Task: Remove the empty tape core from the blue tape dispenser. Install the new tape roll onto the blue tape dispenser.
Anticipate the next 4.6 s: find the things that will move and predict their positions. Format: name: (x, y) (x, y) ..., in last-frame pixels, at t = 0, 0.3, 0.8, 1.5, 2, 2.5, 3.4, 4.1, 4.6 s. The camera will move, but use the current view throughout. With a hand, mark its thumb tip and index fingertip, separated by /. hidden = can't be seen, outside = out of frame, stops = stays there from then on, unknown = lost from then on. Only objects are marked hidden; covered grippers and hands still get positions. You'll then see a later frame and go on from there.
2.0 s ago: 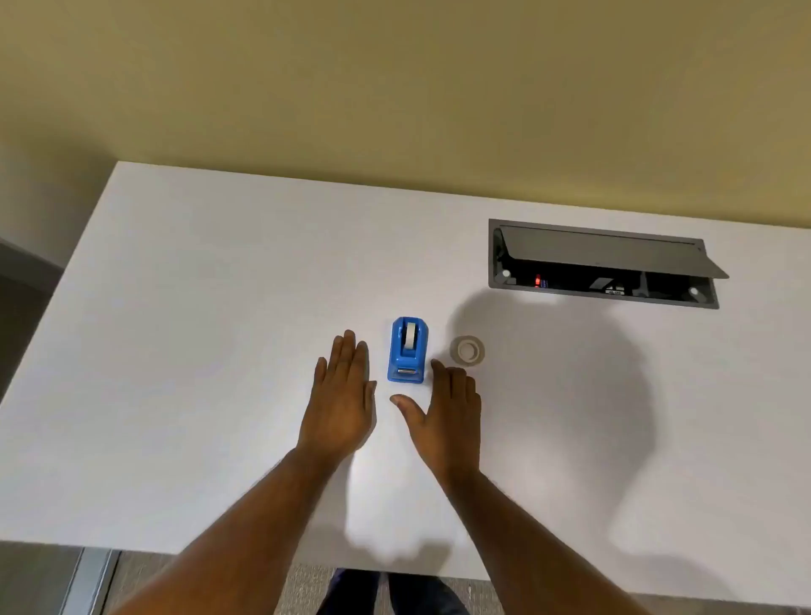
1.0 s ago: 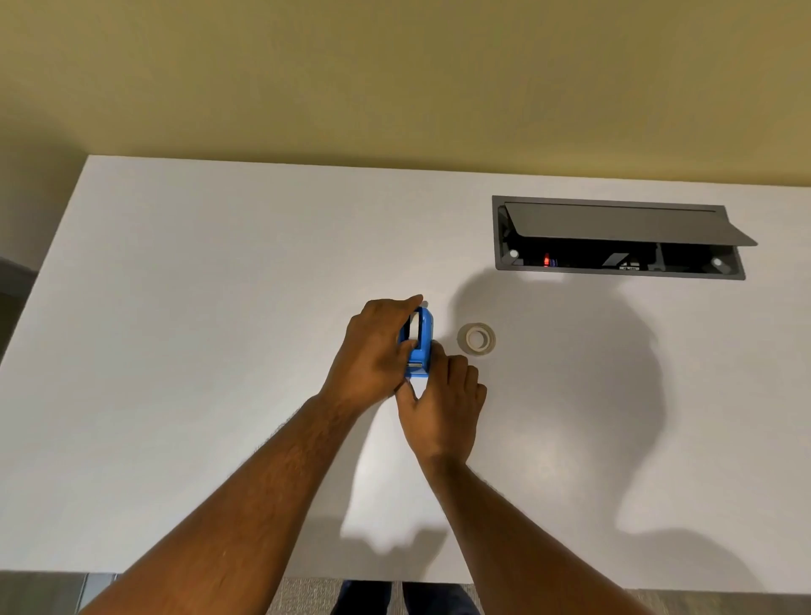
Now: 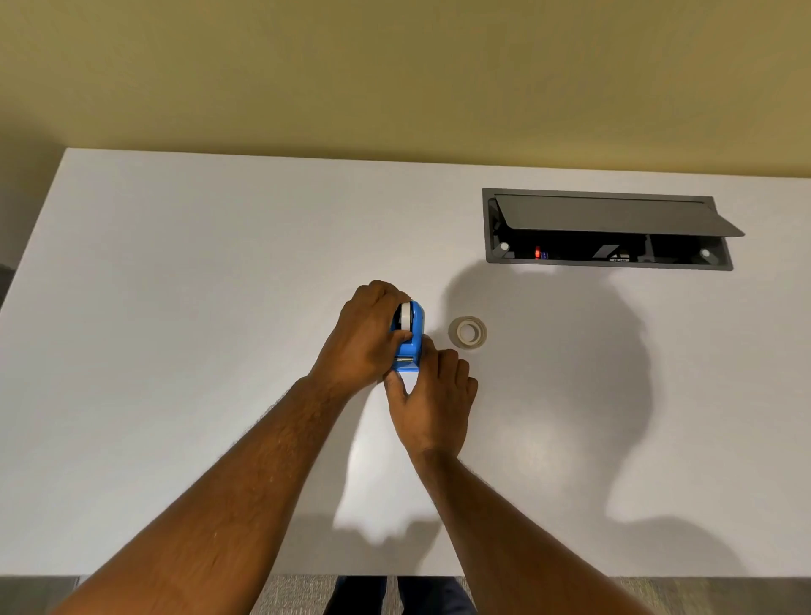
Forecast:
empty white tape core: (405, 316) (406, 314) (386, 332) (366, 376) (362, 379) (333, 345) (332, 330) stops
black dispenser spindle: (402, 317) (401, 316) (379, 333) (362, 379) (346, 391) (318, 353) (340, 356) (386, 327) (393, 335)
new clear tape roll: (468, 332) (468, 332) (468, 332) (468, 332) (468, 332) (468, 332) (470, 328) (400, 331) (387, 336)
left hand: (409, 331)/(404, 307) (408, 328)/(406, 302) (394, 347)/(387, 308) (372, 390)/(362, 357) (362, 399)/(355, 367) (337, 359)/(327, 348) (364, 358)/(354, 340) (384, 340)/(390, 317) (379, 344)/(384, 322)
right hand: (388, 370)/(428, 349) (389, 368)/(426, 350) (399, 375)/(428, 345) (375, 370)/(371, 381) (370, 376)/(356, 394) (372, 389)/(364, 398) (466, 354)/(483, 313) (398, 354)/(405, 308) (385, 361)/(392, 311)

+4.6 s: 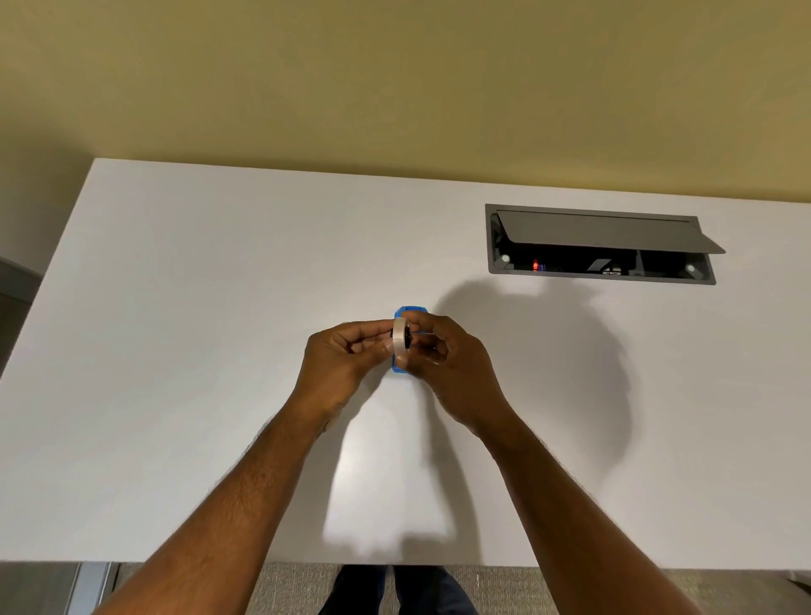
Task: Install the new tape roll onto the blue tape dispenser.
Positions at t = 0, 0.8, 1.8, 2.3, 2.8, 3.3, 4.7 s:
black dispenser spindle: (405, 337) hidden (417, 320) (416, 322) hidden hidden hidden
new clear tape roll: (399, 339) (413, 343) (412, 321) stops
left hand: (392, 345)/(397, 325) (400, 352)/(403, 333) (400, 335)/(398, 309) (400, 335)/(399, 307) (400, 334)/(397, 305) (400, 335)/(397, 306) (410, 332)/(409, 305)
right hand: (398, 361)/(405, 316) (404, 361)/(413, 323) (411, 335)/(411, 305) (411, 332)/(414, 303) (416, 334)/(422, 333) (413, 344)/(421, 335) (419, 322)/(421, 326)

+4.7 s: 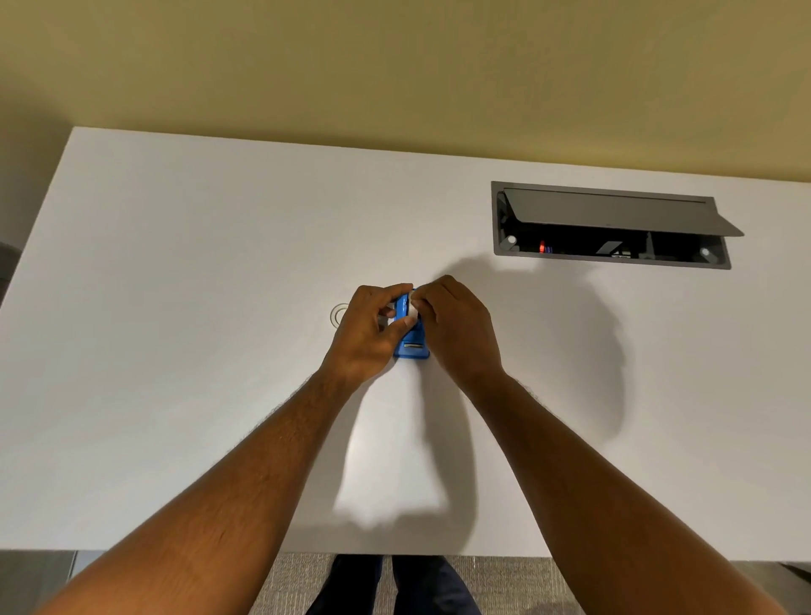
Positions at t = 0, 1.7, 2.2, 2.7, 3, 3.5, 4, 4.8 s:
left hand: (411, 315)/(410, 286) (410, 326)/(413, 297) (398, 321)/(412, 294) (395, 318)/(405, 289) stops
right hand: (421, 305)/(423, 309) (409, 331)/(416, 331) (411, 316)/(416, 324) (408, 338)/(409, 350) (409, 343)/(409, 355) (407, 370)/(409, 376) (410, 368)/(408, 372) (414, 351)/(415, 374)

